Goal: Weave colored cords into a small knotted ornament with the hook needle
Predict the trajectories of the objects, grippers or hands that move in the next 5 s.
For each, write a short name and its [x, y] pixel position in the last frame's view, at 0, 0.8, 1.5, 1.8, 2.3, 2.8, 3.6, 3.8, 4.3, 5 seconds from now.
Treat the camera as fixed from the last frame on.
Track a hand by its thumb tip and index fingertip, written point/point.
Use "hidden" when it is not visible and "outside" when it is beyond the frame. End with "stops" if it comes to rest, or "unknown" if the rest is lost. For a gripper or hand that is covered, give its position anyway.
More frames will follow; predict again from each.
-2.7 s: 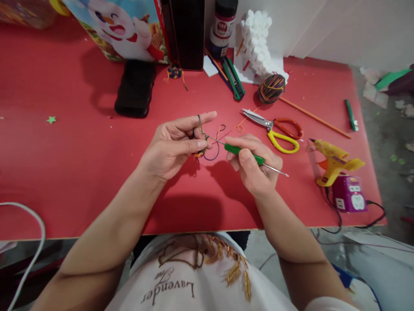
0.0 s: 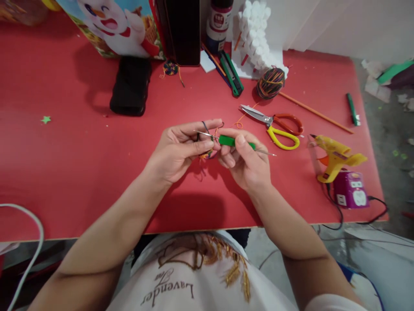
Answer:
green-handled crochet hook: [235, 143] [236, 130] [237, 127] [237, 128] [234, 128] [251, 165] [254, 164] [255, 165] [247, 163] [251, 161]
small multicolored knotted cord ornament: [208, 149] [206, 146] [210, 146] [210, 148] [209, 148] [216, 160] [216, 147] [218, 149] [220, 145] [222, 147]
left hand: [218, 145]/[219, 123] [211, 132]/[216, 135] [209, 131]/[211, 131] [210, 133]/[212, 133] [208, 131]/[209, 132] [225, 147]/[213, 145] [219, 149]/[219, 131] [222, 154]/[220, 132] [224, 151]/[225, 127] [224, 156]/[226, 126]
right hand: [238, 135]/[223, 133] [220, 146]/[220, 139] [213, 154]/[216, 150] [209, 155]/[215, 152] [222, 141]/[213, 152] [228, 154]/[219, 145] [235, 150]/[228, 139] [236, 151]/[227, 141] [221, 153]/[227, 150] [223, 151]/[230, 146]

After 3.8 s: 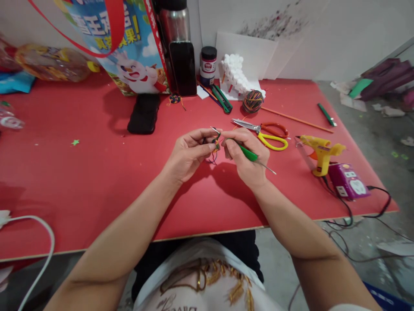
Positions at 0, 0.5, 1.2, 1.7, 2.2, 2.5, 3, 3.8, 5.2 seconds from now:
right hand: [229, 143]/[222, 136] [218, 147]/[222, 144] [220, 146]/[225, 142] [223, 141]/[230, 138] [223, 143]/[229, 140] [224, 143]/[225, 138] [219, 150]/[217, 143] [222, 146]/[222, 144] [231, 141]/[229, 140]

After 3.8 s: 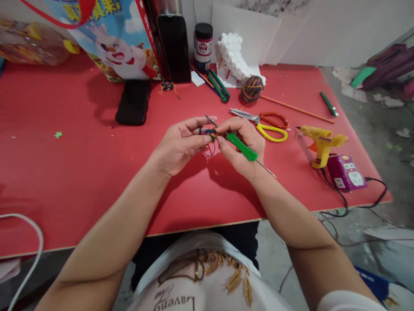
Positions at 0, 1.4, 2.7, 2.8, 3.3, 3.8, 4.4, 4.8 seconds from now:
green-handled crochet hook: [242, 148] [251, 144] [246, 141] [246, 140] [245, 141] [239, 144] [243, 140] [241, 138]
left hand: [216, 138]/[215, 121] [216, 141]/[217, 117] [215, 137]/[213, 114] [215, 136]/[213, 114] [216, 136]/[213, 114] [216, 137]/[211, 113] [214, 139]/[214, 117] [217, 137]/[218, 129]
right hand: [217, 137]/[218, 134] [227, 131]/[225, 130] [220, 136]/[224, 129] [220, 137]/[224, 129] [221, 136]/[222, 130] [214, 138]/[214, 132] [220, 131]/[221, 127] [220, 130]/[222, 125]

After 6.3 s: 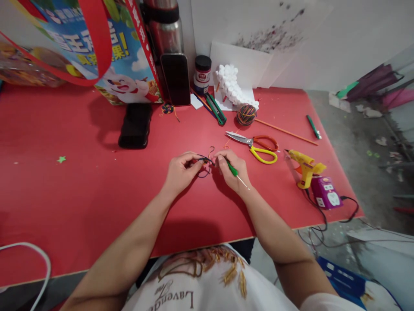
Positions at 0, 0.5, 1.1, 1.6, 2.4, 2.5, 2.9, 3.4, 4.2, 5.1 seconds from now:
green-handled crochet hook: [232, 169] [224, 169] stops
small multicolored knotted cord ornament: [204, 161] [197, 153] [210, 158] [210, 157] [214, 158] [213, 159] [210, 159] [212, 160] [213, 159] [206, 162]
left hand: [204, 161]/[204, 160] [200, 153]/[197, 157] [211, 163]/[205, 164] [209, 164]/[206, 166] [209, 170]/[206, 172] [209, 169]/[206, 171] [208, 167]/[205, 168] [208, 167]/[208, 171] [210, 169]/[209, 172] [203, 159]/[199, 161]
right hand: [220, 156]/[214, 158] [217, 161]/[214, 151] [211, 155]/[213, 162] [207, 160]/[211, 160] [211, 158]/[217, 165] [212, 157]/[217, 163] [208, 162]/[212, 160] [207, 160]/[212, 161] [210, 161]/[213, 164] [201, 169]/[205, 166]

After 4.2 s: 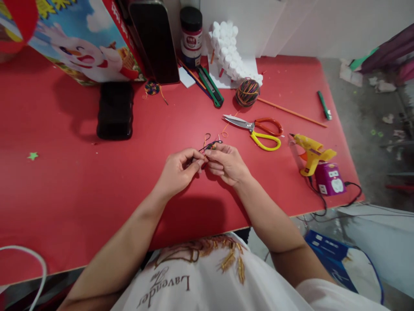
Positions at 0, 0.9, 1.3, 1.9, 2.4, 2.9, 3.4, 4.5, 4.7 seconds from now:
small multicolored knotted cord ornament: [208, 149] [200, 153] [200, 152] [204, 153] [203, 154] [202, 153] [196, 155] [198, 148] [199, 147]
left hand: [206, 161]/[204, 164] [197, 150]/[193, 152] [196, 150]/[192, 151] [202, 157]/[196, 153] [200, 156]/[196, 153] [202, 155]/[199, 157] [197, 149]/[194, 154] [196, 152]/[192, 138] [188, 147]/[183, 136]
right hand: [204, 153]/[209, 155] [194, 162]/[199, 157] [199, 153]/[203, 155] [211, 153]/[205, 150] [209, 151]/[207, 150] [205, 150]/[208, 157] [202, 158]/[204, 158] [202, 154]/[204, 153] [203, 152]/[206, 153]

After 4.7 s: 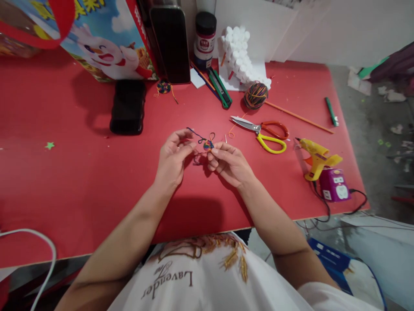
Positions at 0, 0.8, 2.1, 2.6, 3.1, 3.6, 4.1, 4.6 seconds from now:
small multicolored knotted cord ornament: [208, 145] [208, 144] [209, 150] [208, 149] [213, 145] [206, 155] stops
left hand: [196, 144]/[192, 134] [208, 149]/[201, 139] [201, 143]/[201, 142] [210, 154]/[206, 140] [179, 132]/[177, 124] [209, 151]/[201, 155] [212, 154]/[203, 158] [211, 153]/[204, 157]

